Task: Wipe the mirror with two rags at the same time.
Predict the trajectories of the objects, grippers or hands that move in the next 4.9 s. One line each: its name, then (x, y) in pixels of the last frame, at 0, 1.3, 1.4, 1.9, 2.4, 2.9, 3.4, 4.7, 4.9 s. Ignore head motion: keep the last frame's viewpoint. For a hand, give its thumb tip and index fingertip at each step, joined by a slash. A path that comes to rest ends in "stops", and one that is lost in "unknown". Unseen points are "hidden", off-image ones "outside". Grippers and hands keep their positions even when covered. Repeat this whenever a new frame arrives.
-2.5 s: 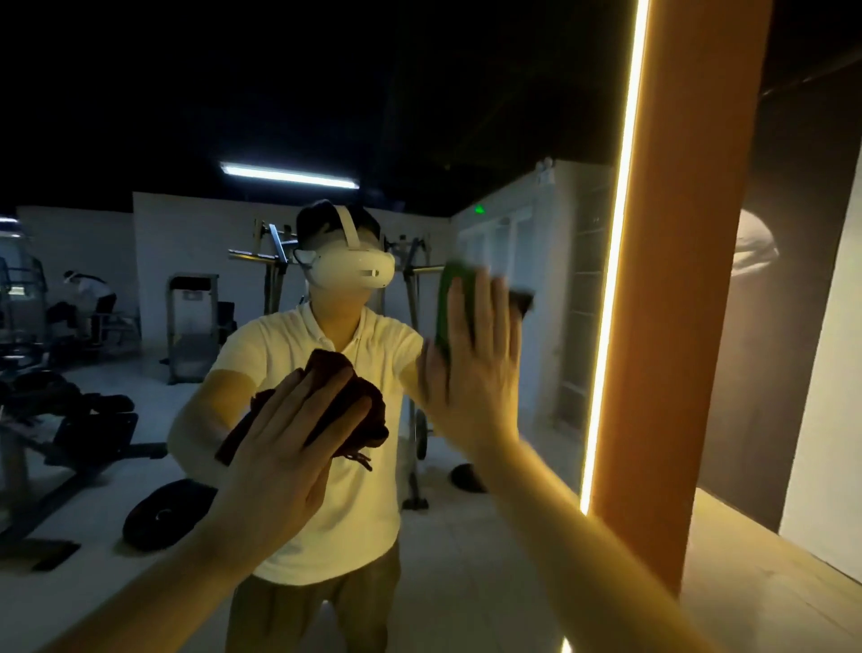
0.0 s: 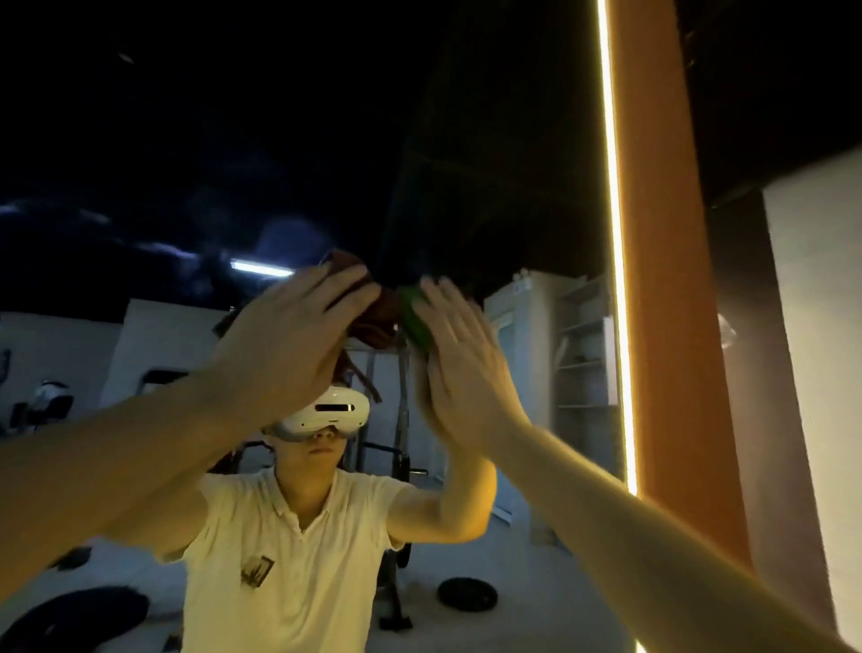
dark red rag: (353, 310) (370, 385) (371, 388) (352, 415) (342, 427) (354, 449) (371, 529) (346, 560) (350, 568)
green rag: (419, 318) (486, 433) (502, 400) (415, 454) (422, 383) (530, 357) (534, 454) (429, 641) (559, 429)
left hand: (338, 354)/(364, 288) (366, 418)/(387, 359) (365, 418)/(387, 363) (344, 438)/(376, 394) (332, 458)/(366, 415) (341, 487)/(373, 442) (359, 585)/(387, 510) (341, 619)/(361, 542) (347, 622)/(363, 542)
right hand: (428, 350)/(418, 301) (482, 474)/(483, 414) (515, 437)/(517, 380) (425, 499)/(404, 440) (445, 412)/(421, 362) (536, 378)/(541, 329) (534, 492)/(537, 437) outside/(419, 640) (569, 462)/(568, 408)

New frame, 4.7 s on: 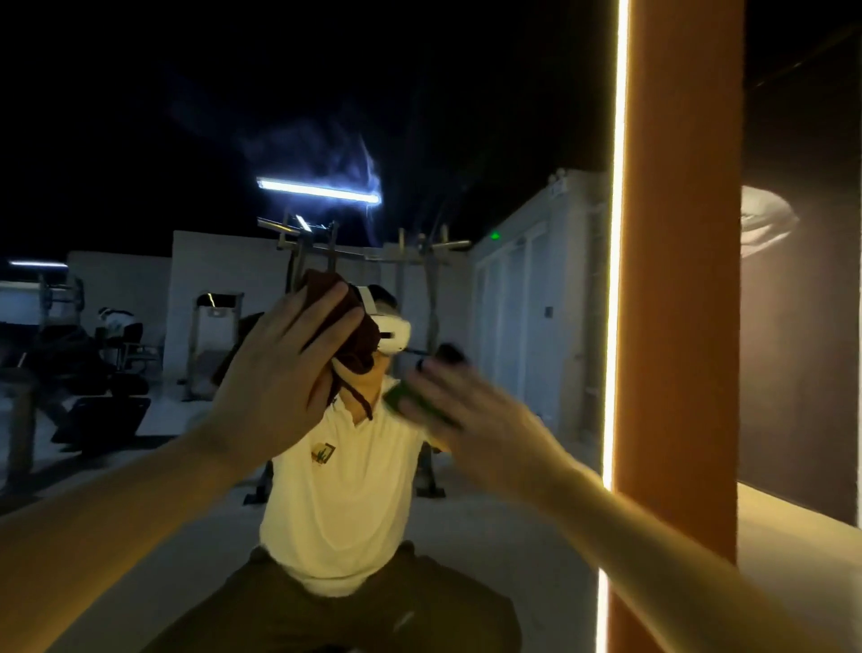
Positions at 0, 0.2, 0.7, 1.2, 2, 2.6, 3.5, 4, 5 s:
dark red rag: (334, 323) (338, 328) (339, 337) (349, 321) (305, 262) (304, 261) (305, 270) (301, 278) (291, 363)
green rag: (414, 397) (540, 222) (520, 254) (536, 194) (381, 343) (393, 352) (392, 256) (378, 237) (500, 351)
left hand: (332, 365)/(348, 312) (337, 367)/(349, 311) (338, 375)/(354, 320) (347, 356)/(367, 310) (307, 282)/(311, 235) (306, 287)/(312, 240) (302, 296)/(310, 248) (299, 301)/(307, 252) (311, 412)/(302, 340)
right hand: (449, 427)/(402, 390) (548, 252)/(550, 201) (525, 283)/(527, 229) (531, 217)/(546, 173) (391, 382)/(351, 334) (414, 395)/(375, 342) (376, 265)/(395, 249) (374, 281)/(366, 253) (455, 381)/(485, 333)

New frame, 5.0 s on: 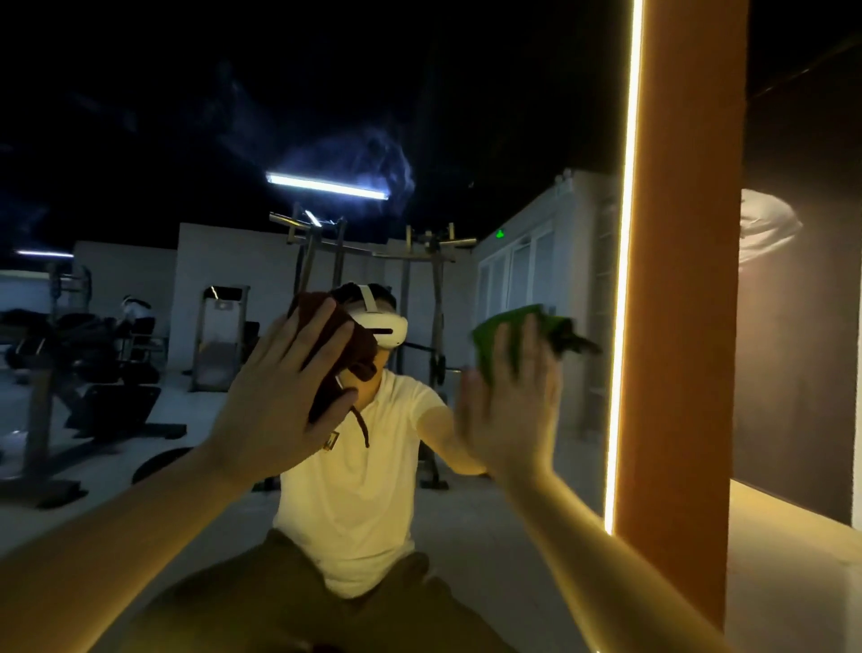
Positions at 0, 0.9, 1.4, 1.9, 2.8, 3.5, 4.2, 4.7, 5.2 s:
dark red rag: (334, 346) (293, 488) (302, 550) (300, 552) (315, 564) (285, 553) (274, 594) (156, 604) (129, 603)
green rag: (519, 339) (454, 525) (415, 609) (464, 552) (452, 543) (452, 566) (516, 628) (431, 602) (362, 602)
left hand: (352, 389)/(343, 326) (309, 529)/(300, 461) (315, 594)/(312, 526) (312, 591)/(309, 527) (340, 616)/(324, 539) (302, 594)/(293, 526) (266, 606)/(283, 556) (133, 626)/(127, 583) (114, 623)/(120, 582)
right hand: (478, 365)/(505, 323) (447, 570)/(433, 529) (417, 638)/(398, 604) (470, 582)/(467, 546) (458, 557)/(467, 517) (464, 571)/(461, 552) (529, 647)/(526, 607) (426, 621)/(447, 606) (367, 631)/(376, 603)

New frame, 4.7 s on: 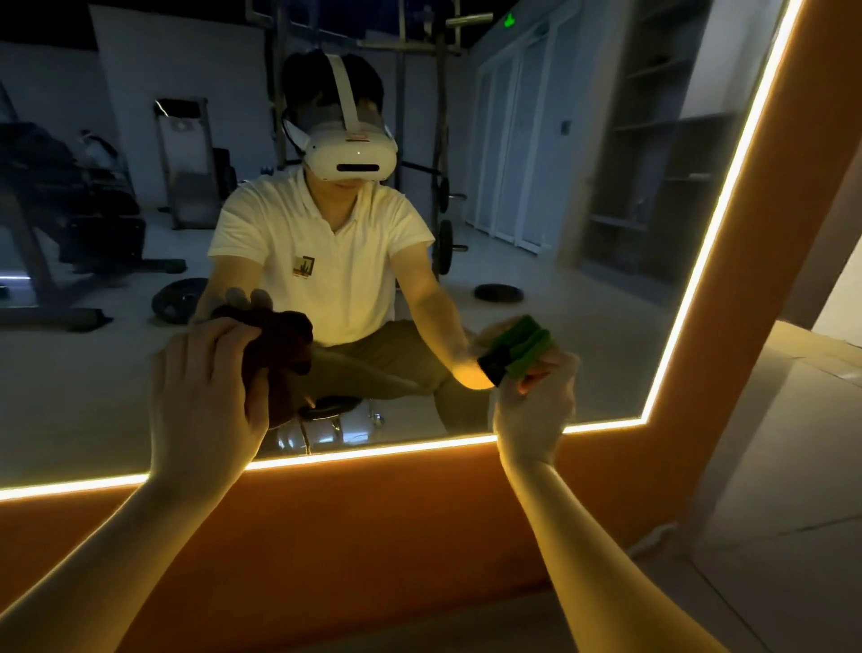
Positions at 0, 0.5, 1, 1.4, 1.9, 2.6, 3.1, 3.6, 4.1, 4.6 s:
dark red rag: (272, 350) (246, 350) (246, 351) (247, 353) (255, 351) (234, 332) (244, 338) (112, 330) (42, 350) (11, 367)
green rag: (520, 351) (456, 353) (401, 375) (323, 416) (341, 436) (420, 341) (358, 408) (310, 272) (377, 313) (78, 352)
left hand: (257, 366)/(238, 332) (238, 365)/(231, 332) (240, 363)/(233, 328) (239, 366)/(236, 329) (249, 364)/(244, 326) (233, 345)/(228, 298) (232, 366)/(232, 312) (75, 350)/(80, 286) (14, 386)/outside (14, 395)/outside
right hand: (515, 366)/(536, 354) (463, 374)/(472, 352) (396, 394)/(390, 375) (314, 443)/(309, 423) (338, 459)/(329, 437) (426, 358)/(423, 346) (352, 432)/(338, 419) (306, 308)/(320, 248) (383, 337)/(399, 292) (71, 388)/(60, 336)

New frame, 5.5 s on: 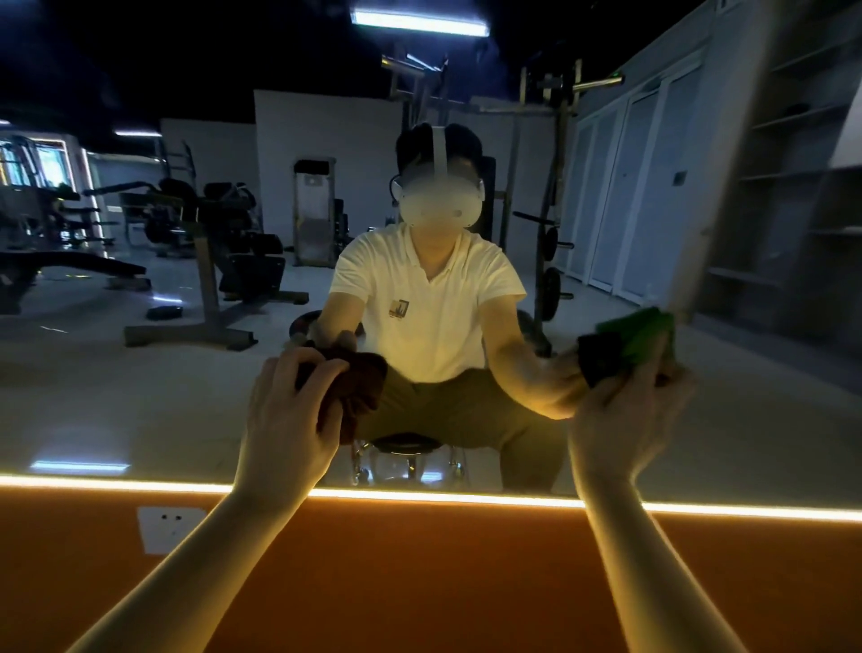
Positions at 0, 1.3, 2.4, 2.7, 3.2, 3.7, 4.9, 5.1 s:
dark red rag: (347, 390) (278, 387) (191, 382) (183, 374) (137, 372) (87, 378) outside outside
green rag: (634, 345) (567, 403) (321, 427) (307, 286) (295, 263) (208, 331) (77, 437) (104, 279)
left hand: (332, 402)/(333, 367) (262, 387)/(247, 363) (177, 386)/(162, 341) (169, 390)/(158, 338) (122, 384)/(108, 333) (58, 388)/(51, 338) outside outside
right hand: (628, 370)/(665, 332) (574, 440)/(584, 394) (323, 453)/(302, 419) (311, 314)/(307, 262) (314, 291)/(305, 230) (209, 357)/(199, 302) (81, 473)/(61, 442) (106, 313)/(101, 256)

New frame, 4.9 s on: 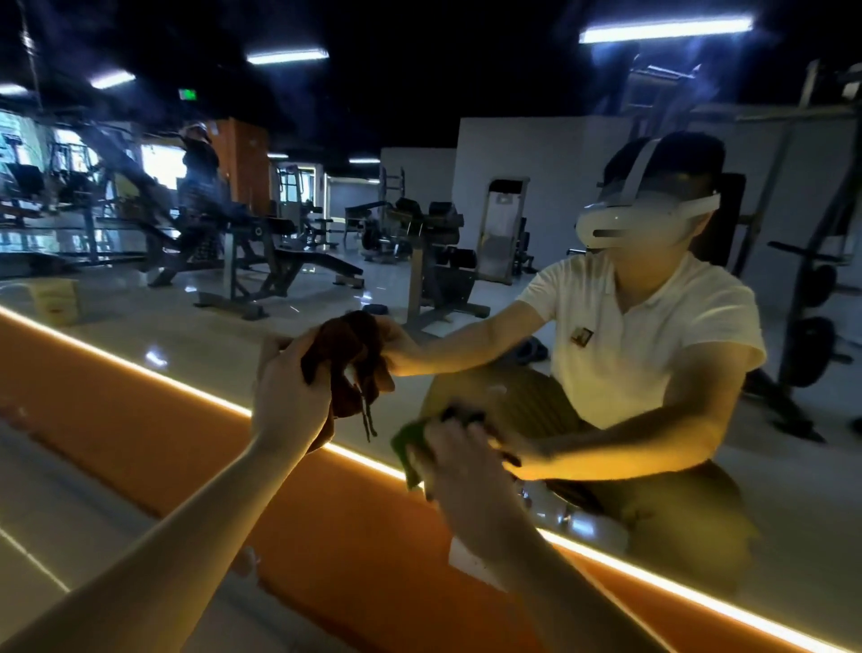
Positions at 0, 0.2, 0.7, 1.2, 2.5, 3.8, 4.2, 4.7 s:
dark red rag: (345, 369) (346, 371) (345, 360) (370, 362) (335, 357) (282, 346) (280, 350) (268, 351)
green rag: (428, 444) (506, 311) (511, 344) (553, 357) (388, 475) (422, 356) (365, 363) (385, 342)
left hand: (322, 358)/(324, 326) (328, 359)/(332, 331) (328, 355)/(328, 335) (355, 362)/(354, 337) (321, 357)/(319, 334) (273, 349)/(269, 323) (271, 353)/(267, 329) (262, 346)/(261, 326)
right hand: (429, 480)/(418, 447) (500, 344)/(508, 289) (516, 371)/(517, 328) (547, 390)/(549, 365) (394, 490)/(386, 462) (420, 384)/(435, 346) (363, 378)/(376, 362) (381, 368)/(396, 335)

